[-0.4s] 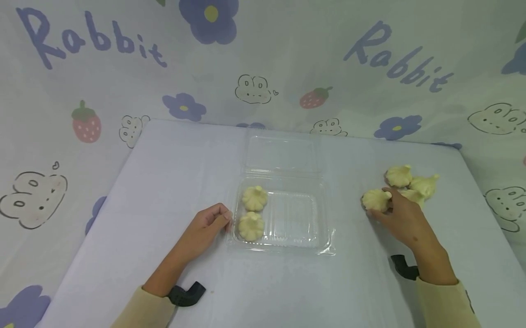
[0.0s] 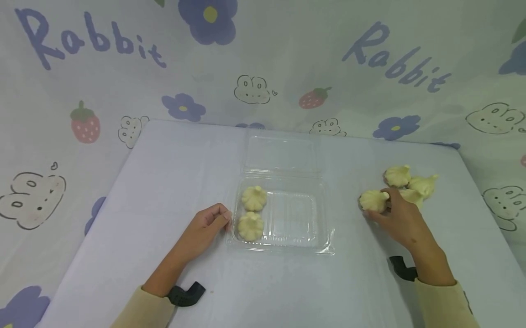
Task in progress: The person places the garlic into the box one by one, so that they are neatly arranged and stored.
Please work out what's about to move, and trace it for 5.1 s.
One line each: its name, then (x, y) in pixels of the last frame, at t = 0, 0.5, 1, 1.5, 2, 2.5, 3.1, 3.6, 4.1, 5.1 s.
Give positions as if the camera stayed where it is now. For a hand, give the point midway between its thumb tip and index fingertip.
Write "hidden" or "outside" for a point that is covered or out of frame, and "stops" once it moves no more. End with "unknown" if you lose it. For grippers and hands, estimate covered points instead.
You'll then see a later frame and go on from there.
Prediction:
white garlic bulb: (372, 201) (369, 202) (369, 202) (370, 201) (363, 198) (338, 199) (310, 203) (293, 201) (283, 202) (279, 199)
right hand: (372, 203) (371, 204) (370, 205) (370, 207) (363, 201) (338, 202) (310, 205) (291, 205) (281, 204) (278, 202)

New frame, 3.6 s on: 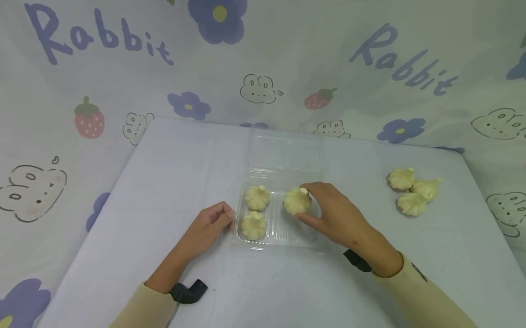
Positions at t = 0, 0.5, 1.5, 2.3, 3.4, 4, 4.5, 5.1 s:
white garlic bulb: (297, 201) (286, 202) (282, 200) stops
right hand: (295, 205) (284, 204) (281, 202) (282, 201) (282, 200) (284, 197) (290, 196) (306, 195)

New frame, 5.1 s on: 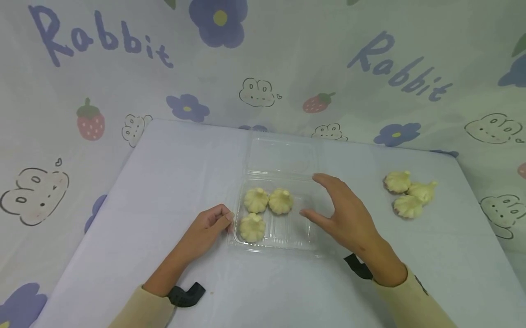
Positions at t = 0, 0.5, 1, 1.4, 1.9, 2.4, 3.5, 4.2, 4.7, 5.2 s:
right hand: (305, 197) (332, 198) (366, 202) (394, 203) (411, 203) (413, 202) (411, 210) stops

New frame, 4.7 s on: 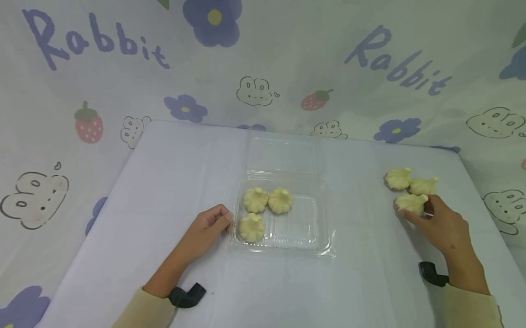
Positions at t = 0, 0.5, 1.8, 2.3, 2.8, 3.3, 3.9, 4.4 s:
white garlic bulb: (410, 204) (410, 205) (409, 204) (400, 201) (374, 205) (352, 209) (314, 223) (292, 227)
right hand: (413, 208) (414, 206) (411, 205) (401, 200) (372, 206) (349, 213) (312, 226) (288, 230)

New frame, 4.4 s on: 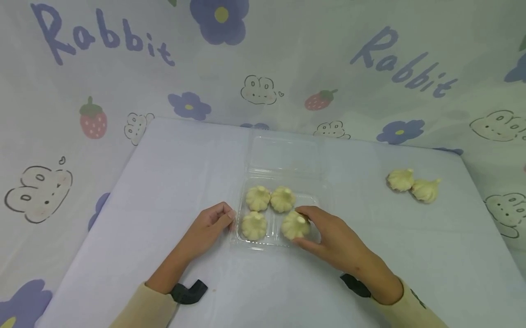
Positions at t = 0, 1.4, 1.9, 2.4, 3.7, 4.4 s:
white garlic bulb: (295, 226) (280, 227) (281, 227) stops
right hand: (290, 229) (276, 231) (277, 232) (277, 233) (285, 232) (286, 231)

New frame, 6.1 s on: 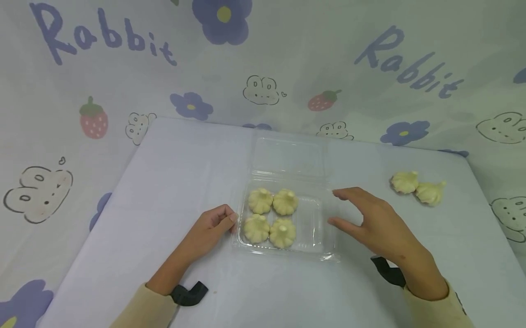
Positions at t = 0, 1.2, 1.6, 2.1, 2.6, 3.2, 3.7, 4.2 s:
right hand: (330, 209) (432, 191) (444, 189) (445, 186) (439, 189) (436, 192) stops

